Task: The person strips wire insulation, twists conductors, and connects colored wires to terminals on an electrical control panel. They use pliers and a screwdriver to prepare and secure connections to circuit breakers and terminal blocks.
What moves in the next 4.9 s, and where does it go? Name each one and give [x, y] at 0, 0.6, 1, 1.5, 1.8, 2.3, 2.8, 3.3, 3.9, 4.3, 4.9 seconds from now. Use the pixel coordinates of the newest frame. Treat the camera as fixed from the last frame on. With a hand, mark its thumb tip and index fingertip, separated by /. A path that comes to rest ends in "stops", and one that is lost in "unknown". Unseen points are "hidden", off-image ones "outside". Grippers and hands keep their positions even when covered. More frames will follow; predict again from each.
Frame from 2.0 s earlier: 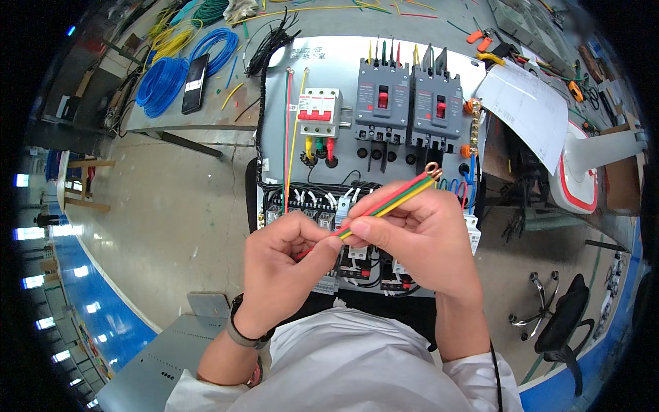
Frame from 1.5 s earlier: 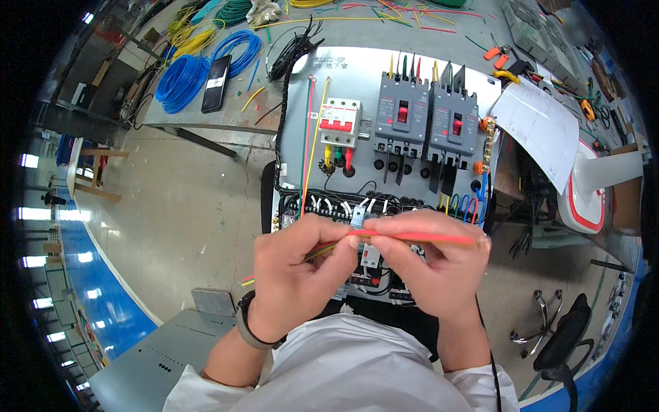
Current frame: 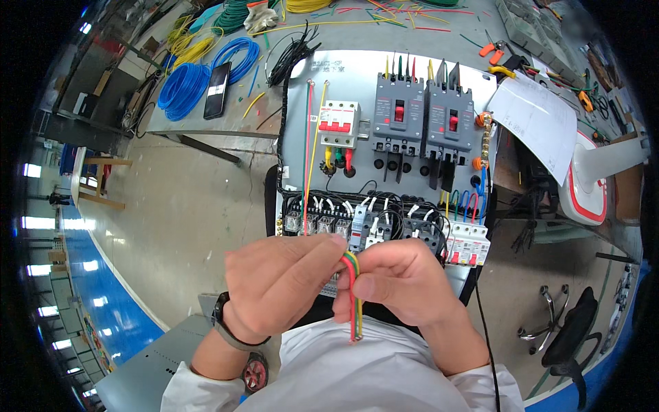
red wire with ring end: [347, 263] [342, 267] [345, 265] [329, 238] [352, 221] [329, 217] [271, 204] [259, 217] [252, 181] [246, 184] [234, 189]
yellow and green wire pair: [353, 261] [338, 258] [340, 255] [332, 222] [368, 197] [339, 204] [517, 145] [472, 121] [466, 126] [471, 134] [462, 143]
left hand: [330, 261]/[336, 240] [294, 253]/[304, 235] [294, 246]/[307, 228] [275, 228]/[267, 196] [356, 322]/[341, 259] [358, 306]/[357, 279] [270, 280]/[266, 251] [261, 236]/[256, 190] [252, 184]/[248, 139] [244, 193]/[243, 140] [232, 200]/[230, 151]
right hand: [359, 280]/[335, 277] [394, 309]/[377, 309] [389, 312]/[372, 305] [370, 325]/[359, 309] [370, 289]/[363, 277] [377, 297]/[369, 277] [473, 219]/[475, 198] [484, 160]/[484, 152] [476, 184]/[485, 159] [479, 183]/[485, 162] [461, 182]/[465, 172]

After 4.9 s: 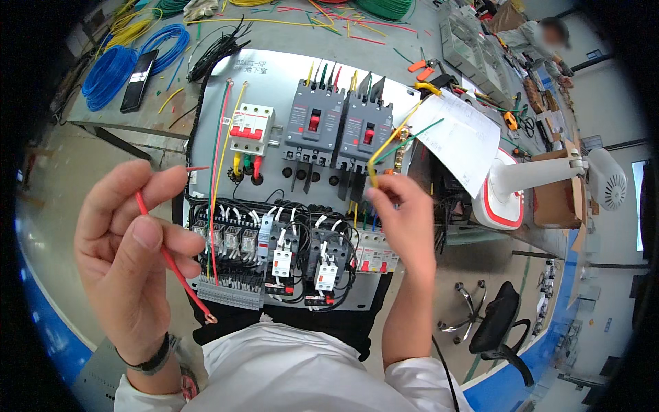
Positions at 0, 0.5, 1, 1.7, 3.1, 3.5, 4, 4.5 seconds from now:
red wire with ring end: [141, 202] [147, 208] [145, 213] [149, 213] [295, 229] [309, 249] [289, 222] [294, 223]
yellow and green wire pair: [378, 157] [379, 175] [407, 125] [387, 134] [384, 144] stops
left hand: [140, 215]/[139, 156] [147, 227]/[145, 167] [147, 235]/[143, 181] [151, 235]/[147, 178] [304, 279]/[310, 202] [309, 283]/[322, 226] [317, 289]/[346, 246] [319, 286]/[350, 244]
right hand: [374, 193]/[378, 183] [374, 212]/[377, 200] [410, 169]/[410, 158] [398, 183]/[390, 161] [290, 349]/[297, 352] [329, 323]/[336, 321] [346, 337]/[351, 314] [386, 269]/[365, 263]

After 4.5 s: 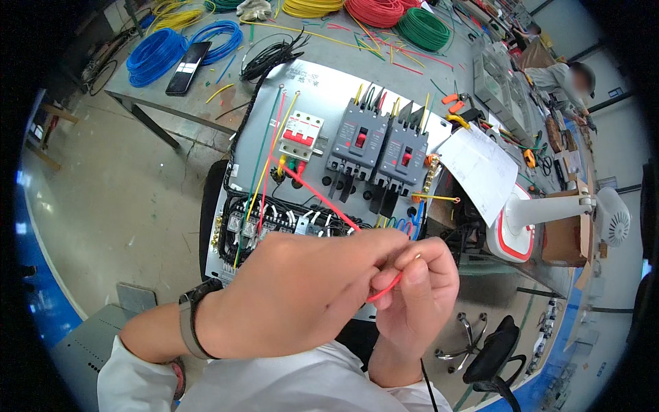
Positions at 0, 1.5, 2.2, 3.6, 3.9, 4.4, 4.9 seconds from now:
red wire with ring end: [348, 220] [341, 238] [340, 261] [344, 261] [374, 269] [334, 252] [285, 241]
left hand: [362, 277]/[393, 244] [371, 293]/[352, 298] [385, 292]/[388, 303] [367, 318]/[372, 307] [377, 330]/[382, 315] [327, 343]/[293, 292] [298, 328]/[270, 309]
right hand: [422, 266]/[402, 262] [408, 304]/[396, 297] [419, 326]/[396, 319] [373, 336]/[381, 322] [392, 354]/[393, 328] [315, 326]/[321, 287] [505, 129]/[496, 126]

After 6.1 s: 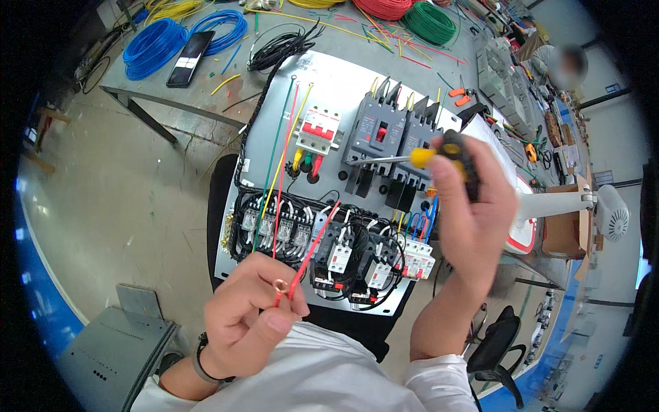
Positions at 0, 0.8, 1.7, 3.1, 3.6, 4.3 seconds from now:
red wire with ring end: [306, 263] [290, 254] [275, 267] [248, 216] [274, 199] [306, 207]
yellow and black T-handle screwdriver: [427, 158] [373, 168] [384, 161] [375, 161] [380, 166] [393, 148]
left hand: [287, 314]/[282, 316] [274, 311]/[268, 307] [262, 314]/[261, 315] [182, 216]/[220, 260] [229, 223]/[272, 241] [313, 253]/[330, 248]
right hand: [434, 157]/[440, 142] [358, 172]/[363, 163] [409, 167]/[384, 131] [361, 167]/[357, 156] [362, 167]/[358, 155] [372, 159]/[370, 146]

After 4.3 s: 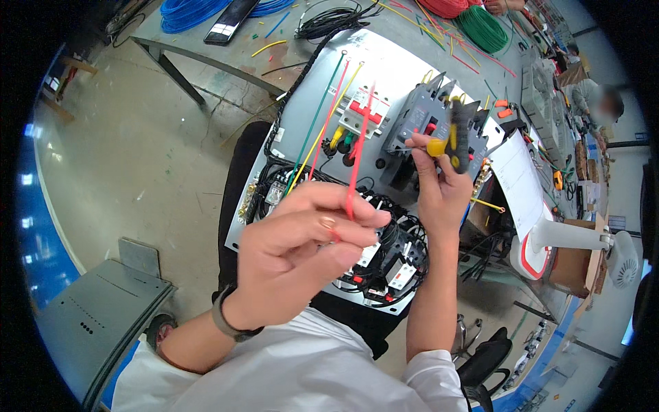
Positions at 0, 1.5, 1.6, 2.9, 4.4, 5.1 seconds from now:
red wire with ring end: [352, 191] [342, 125] [340, 124] [334, 119] [332, 119] [328, 118]
yellow and black T-handle screwdriver: [441, 146] [432, 165] [425, 166] [425, 176] [425, 164] [473, 183]
left hand: [352, 242]/[370, 240] [392, 175]/[386, 143] [393, 176]/[387, 143] [388, 174]/[384, 145] [385, 172]/[383, 144] [379, 178]/[381, 157]
right hand: [417, 152]/[417, 139] [408, 162]/[409, 151] [404, 164]/[404, 152] [401, 165]/[406, 152] [409, 161]/[405, 152] [434, 175]/[426, 168]

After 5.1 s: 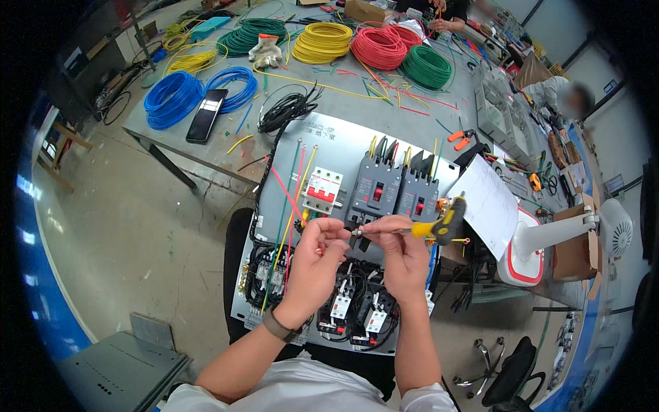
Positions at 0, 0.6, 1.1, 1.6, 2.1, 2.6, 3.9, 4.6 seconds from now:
red wire with ring end: [292, 204] [218, 245] [308, 286] [314, 288] [318, 313] [312, 294] [325, 266] [328, 266]
yellow and black T-handle screwdriver: [422, 229] [465, 245] [485, 254] [485, 255] [494, 267] [492, 273] [463, 255] [421, 251]
terminal screw with washer: [356, 232] [379, 238] [398, 241] [401, 244] [415, 254] [411, 260] [390, 260] [366, 271]
left hand: [343, 244]/[342, 227] [178, 297]/[213, 308] [252, 308]/[277, 336] [258, 316]/[281, 341] [250, 370]/[285, 384] [339, 370]/[317, 361] [317, 326]/[316, 315] [314, 309]/[315, 293]
right hand: [386, 232]/[378, 228] [421, 242]/[415, 237] [443, 248]/[438, 242] [444, 251]/[442, 244] [458, 262]/[455, 255] [457, 270]/[454, 261] [427, 258]/[420, 253] [393, 265]/[384, 258]

